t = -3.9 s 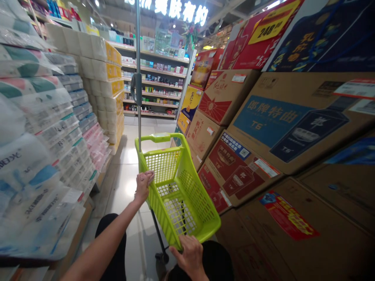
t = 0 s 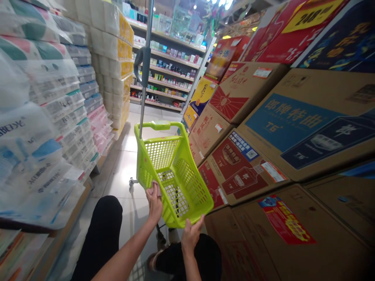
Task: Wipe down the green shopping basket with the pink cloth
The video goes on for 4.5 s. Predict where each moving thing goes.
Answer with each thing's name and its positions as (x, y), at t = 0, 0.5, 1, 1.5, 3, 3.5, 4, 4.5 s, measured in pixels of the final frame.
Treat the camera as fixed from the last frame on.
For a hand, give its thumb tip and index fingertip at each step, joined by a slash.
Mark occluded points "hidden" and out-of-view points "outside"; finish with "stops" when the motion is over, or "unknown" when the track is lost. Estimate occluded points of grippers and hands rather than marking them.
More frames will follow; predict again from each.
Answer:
pink cloth: (155, 189) (155, 181) (151, 183) (143, 185) (125, 178) (127, 175) (128, 171) (119, 153)
left hand: (159, 197)/(158, 184) (158, 187)/(156, 177) (155, 186)/(151, 178) (145, 188)/(142, 181) (129, 183)/(126, 176) unknown
right hand: (190, 218)/(204, 215) (194, 218)/(206, 213) (198, 215)/(208, 208) (196, 212)/(206, 204) (201, 206)/(207, 195) (172, 199)/(176, 203) (183, 198)/(186, 200) (188, 201)/(191, 200)

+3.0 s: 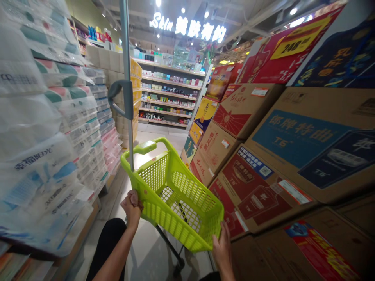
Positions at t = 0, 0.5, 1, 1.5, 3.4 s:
green wheeled shopping basket: (173, 198) (174, 199) (176, 199) (181, 199) (193, 205)
pink cloth: (133, 198) (135, 195) (136, 191) (128, 172) (161, 179)
right hand: (215, 235)/(221, 221) (181, 224)/(187, 230) (193, 224)/(197, 226) (200, 227)/(204, 226) (185, 219)/(195, 211)

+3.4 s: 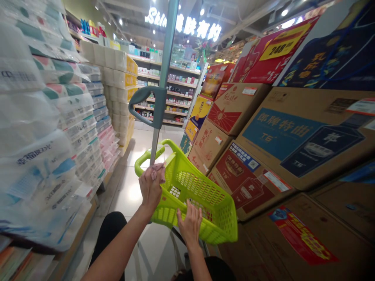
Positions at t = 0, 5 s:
green wheeled shopping basket: (187, 197) (179, 179)
pink cloth: (158, 173) (202, 215)
left hand: (157, 179)/(161, 170) (194, 217)/(201, 211)
right hand: (181, 211)/(189, 202) (206, 214)/(209, 200)

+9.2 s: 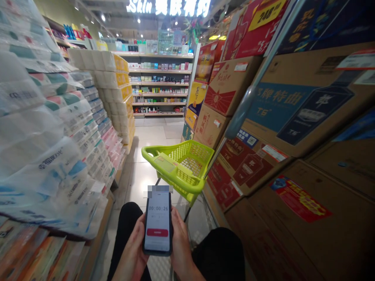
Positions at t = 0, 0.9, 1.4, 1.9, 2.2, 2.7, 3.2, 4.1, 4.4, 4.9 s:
black smartphone: (158, 222) (163, 220) (164, 222) (170, 227) (171, 226) (173, 229) (167, 223) (171, 225) stops
left hand: (145, 221)/(148, 213) (148, 223)/(151, 212) (148, 225)/(151, 213) (155, 227)/(156, 217) (156, 226)/(157, 217) (158, 228)/(159, 218) (153, 226)/(153, 216) (158, 230)/(155, 216) (157, 228)/(156, 215) (156, 227)/(156, 215)
right hand: (173, 211)/(164, 206) (167, 237)/(173, 204) (168, 235)/(174, 204) (187, 212)/(178, 218) (177, 216)/(177, 209) (180, 218)/(180, 203) (170, 242)/(177, 203) (184, 215)/(178, 208) (176, 235)/(179, 207) (177, 230)/(178, 206)

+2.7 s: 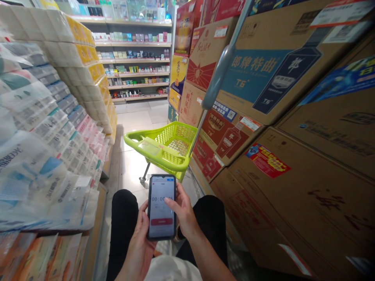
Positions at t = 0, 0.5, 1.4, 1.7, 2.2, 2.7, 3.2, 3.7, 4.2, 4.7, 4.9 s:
right hand: (166, 196)/(167, 183) (159, 219)/(164, 183) (170, 193)/(166, 188) (165, 212)/(165, 186) (165, 207)/(165, 186) (166, 210)/(165, 186) (169, 207)/(166, 187) (169, 221)/(167, 185) (169, 219)/(168, 186) (170, 206)/(167, 187) (174, 191)/(170, 184)

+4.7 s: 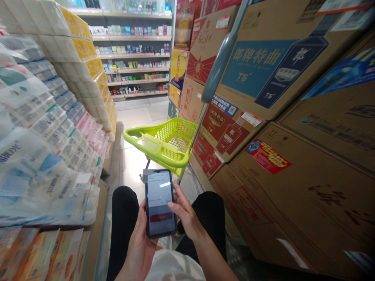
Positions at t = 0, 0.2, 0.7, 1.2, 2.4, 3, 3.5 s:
right hand: (169, 202)/(166, 183) (172, 187)/(169, 180) (172, 182)/(169, 184) (170, 188)/(165, 181) (168, 205)/(163, 182) (169, 205)/(163, 182) (168, 209)/(164, 183)

